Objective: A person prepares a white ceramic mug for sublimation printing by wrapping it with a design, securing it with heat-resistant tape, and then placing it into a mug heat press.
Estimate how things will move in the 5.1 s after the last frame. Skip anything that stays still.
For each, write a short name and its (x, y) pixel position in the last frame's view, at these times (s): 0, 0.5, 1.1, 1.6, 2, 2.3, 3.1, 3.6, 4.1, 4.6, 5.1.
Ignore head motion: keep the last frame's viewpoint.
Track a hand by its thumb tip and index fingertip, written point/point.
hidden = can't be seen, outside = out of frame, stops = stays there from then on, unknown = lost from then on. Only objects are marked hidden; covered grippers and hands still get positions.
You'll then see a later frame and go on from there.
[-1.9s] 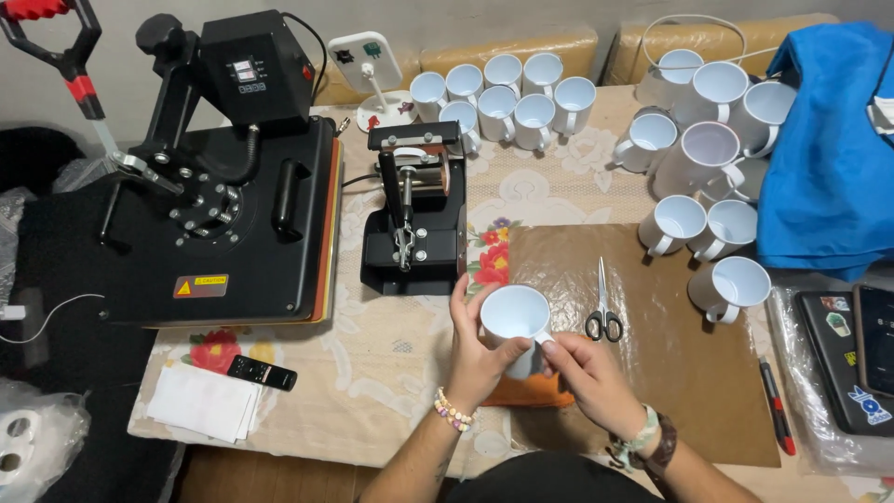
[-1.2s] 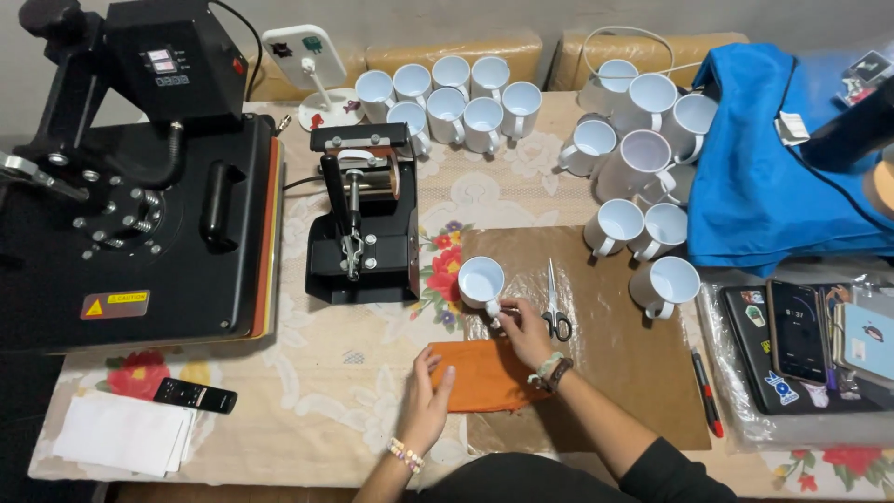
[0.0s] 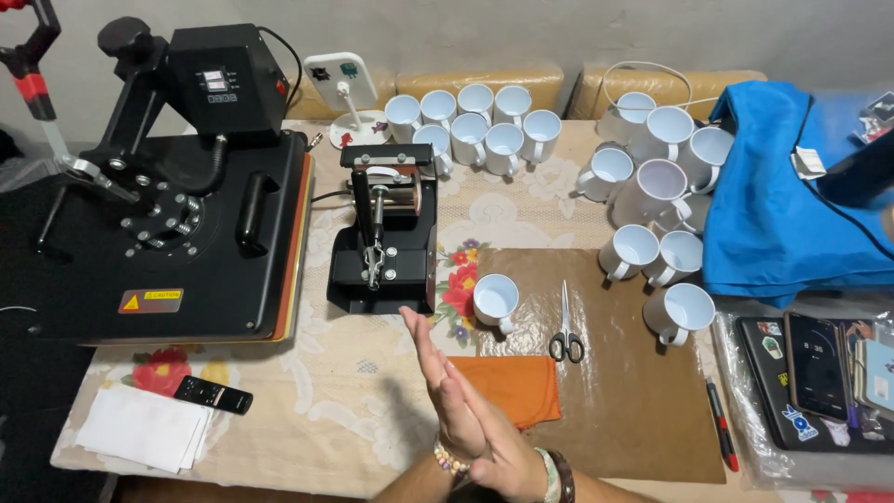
left hand: (445, 383)/(418, 320) (529, 399)/(573, 394) (508, 403)/(549, 383) (511, 389)/(515, 428) (545, 472)/(568, 388) outside/(575, 478) (548, 341)/(545, 276) (597, 349)/(548, 242) (434, 295)/(473, 224) (553, 330)/(530, 261) (443, 305)/(463, 262)
right hand: (476, 468)/(446, 365) (529, 417)/(470, 393) (497, 405)/(470, 406) (465, 486)/(473, 345) (555, 447)/(495, 415) outside/(483, 441) (527, 391)/(521, 297) (546, 326)/(513, 282) (533, 300)/(494, 278) (517, 316)/(475, 323) (505, 361)/(484, 331)

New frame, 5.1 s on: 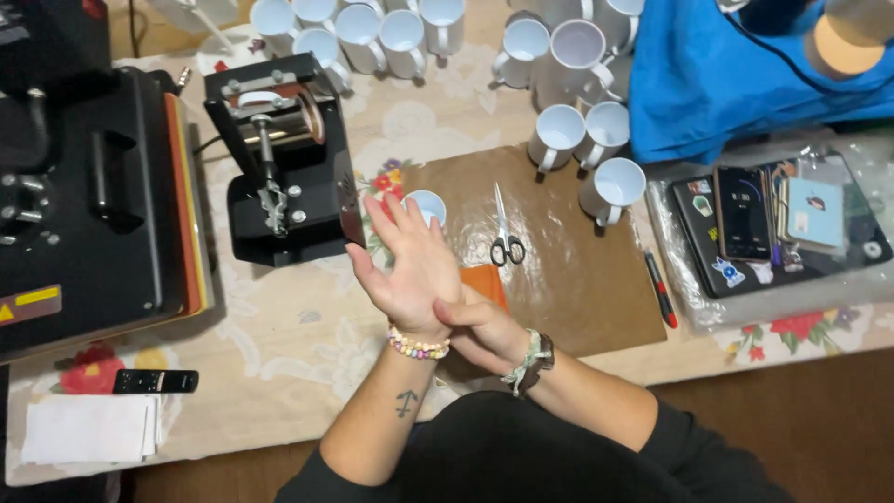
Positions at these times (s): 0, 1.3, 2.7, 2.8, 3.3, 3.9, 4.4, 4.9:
left hand: (345, 248)/(367, 194) (505, 272)/(567, 209) (324, 329)/(389, 251) (322, 334)/(401, 254) (303, 296)/(386, 245) (311, 294)/(401, 255) (312, 303)/(408, 266) (329, 320)/(424, 268)
right hand: (426, 292)/(405, 265) (560, 241)/(528, 247) (443, 291)/(431, 286) (447, 288)/(438, 290) (446, 273)/(429, 282) (433, 277)/(419, 266) (420, 290)/(420, 263) (438, 269)/(430, 275)

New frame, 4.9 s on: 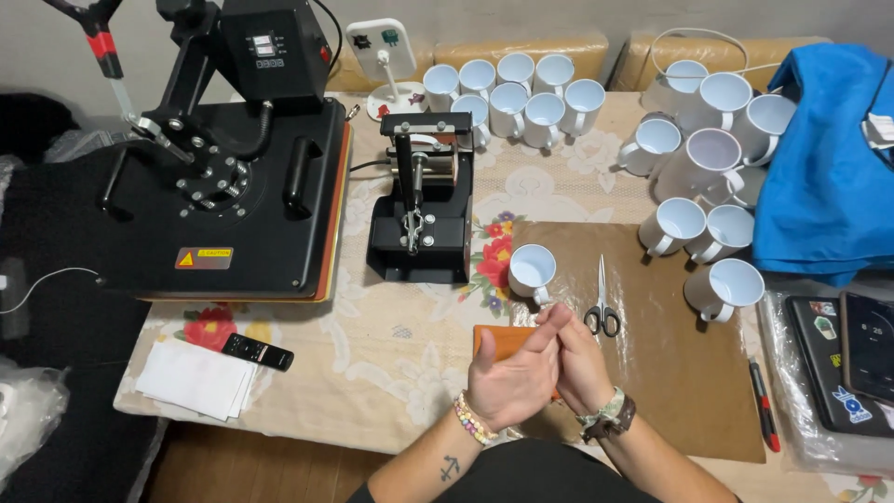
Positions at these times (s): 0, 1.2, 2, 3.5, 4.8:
left hand: (480, 327)/(567, 305) (514, 335)/(575, 318) (525, 340)/(583, 322) (618, 317)/(592, 250) (473, 292)/(515, 338)
right hand: (554, 313)/(544, 318) (540, 329)/(533, 325) (560, 305)/(546, 335) (575, 322)/(586, 267) (482, 425)/(468, 313)

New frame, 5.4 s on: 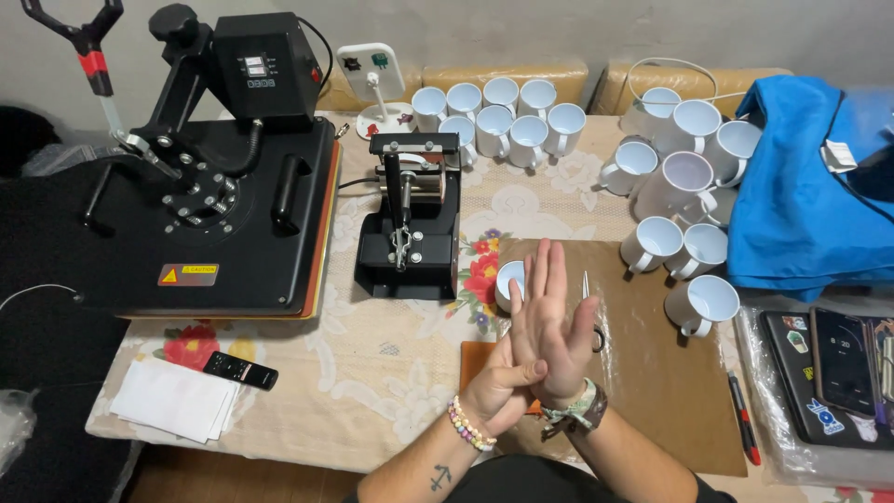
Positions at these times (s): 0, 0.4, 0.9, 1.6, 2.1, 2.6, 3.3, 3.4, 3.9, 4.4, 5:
left hand: (553, 355)/(547, 294) (552, 360)/(534, 303) (528, 328)/(561, 339) (548, 377)/(568, 330) (571, 344)/(564, 283) (538, 364)/(565, 332) (526, 388)/(554, 352) (530, 377)/(555, 354) (502, 340)/(506, 314) (550, 327)/(567, 344) (536, 327)/(553, 367)
right hand: (595, 299)/(554, 240) (589, 335)/(557, 259) (546, 350)/(548, 275) (568, 339)/(547, 282) (579, 330)/(555, 270) (568, 328)/(547, 273) (540, 328)/(537, 277) (532, 331)/(527, 281) (488, 349)/(459, 328) (618, 353)/(563, 343) (541, 430)/(550, 358)

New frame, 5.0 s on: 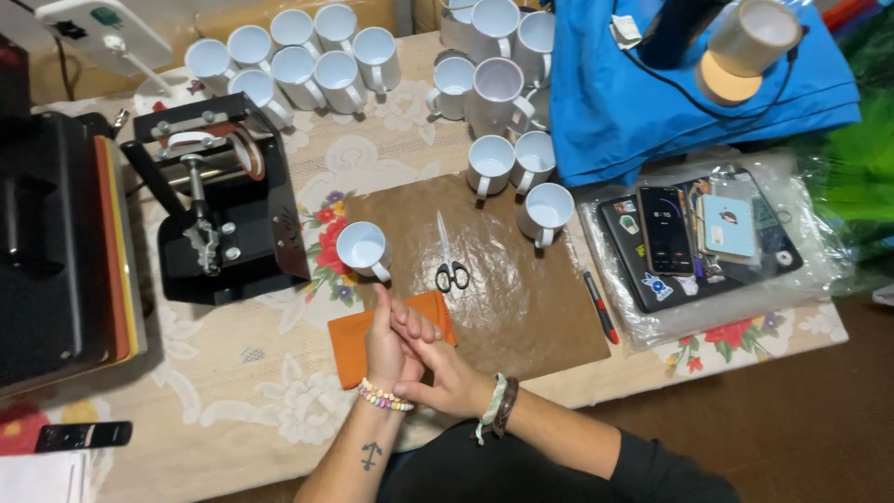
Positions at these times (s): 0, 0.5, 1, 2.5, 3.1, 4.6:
orange cloth: (377, 340) (377, 340) (378, 345) (260, 377) (286, 301) (279, 302)
left hand: (373, 288)/(399, 323) (329, 318)/(351, 329) (364, 351)/(359, 351) (293, 329)/(325, 306) (299, 296)/(308, 269) (273, 251)/(296, 233)
right hand: (387, 393)/(384, 318) (347, 398)/(335, 338) (380, 400)/(366, 351) (352, 358)/(331, 338) (361, 271)/(340, 267) (376, 277)/(368, 270)

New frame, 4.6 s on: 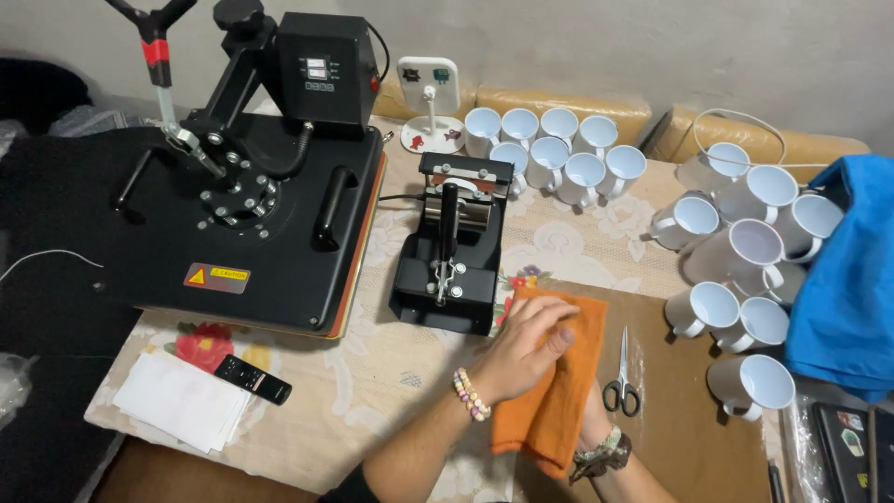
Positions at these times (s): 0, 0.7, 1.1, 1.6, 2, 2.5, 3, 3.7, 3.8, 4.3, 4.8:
orange cloth: (550, 377) (519, 193) (458, 177) (450, 191) (446, 190) (459, 190) (484, 195) (583, 234) (598, 247) (665, 490) (635, 358)
white ceramic mug: (465, 197) (465, 197) hidden hidden hidden hidden (503, 210) (558, 241) (570, 248) (652, 422) (650, 312)
black mug press lever: (448, 219) (457, 210) (434, 338) (439, 364) (438, 365) (439, 362) (436, 362) (431, 358) (430, 359) (420, 354) (418, 350)
left hand: (574, 334)/(575, 318) (467, 204)/(462, 190) (447, 331)/(443, 332) (453, 398)/(445, 401) (454, 395)/(446, 398) (452, 394)/(446, 395) (453, 393)/(444, 395) (454, 396)/(445, 398) (456, 398)/(445, 400) (452, 403)/(443, 406) (447, 404)/(440, 405)
right hand: (582, 373)/(566, 358) (519, 157)/(527, 151) (449, 190)/(455, 169) (452, 198)/(446, 186) (451, 196)/(443, 192) (470, 193)/(464, 198) (489, 209)/(490, 204) (577, 228)/(575, 218) (597, 241)/(596, 227) (667, 454)/(674, 450) (636, 349)/(648, 350)

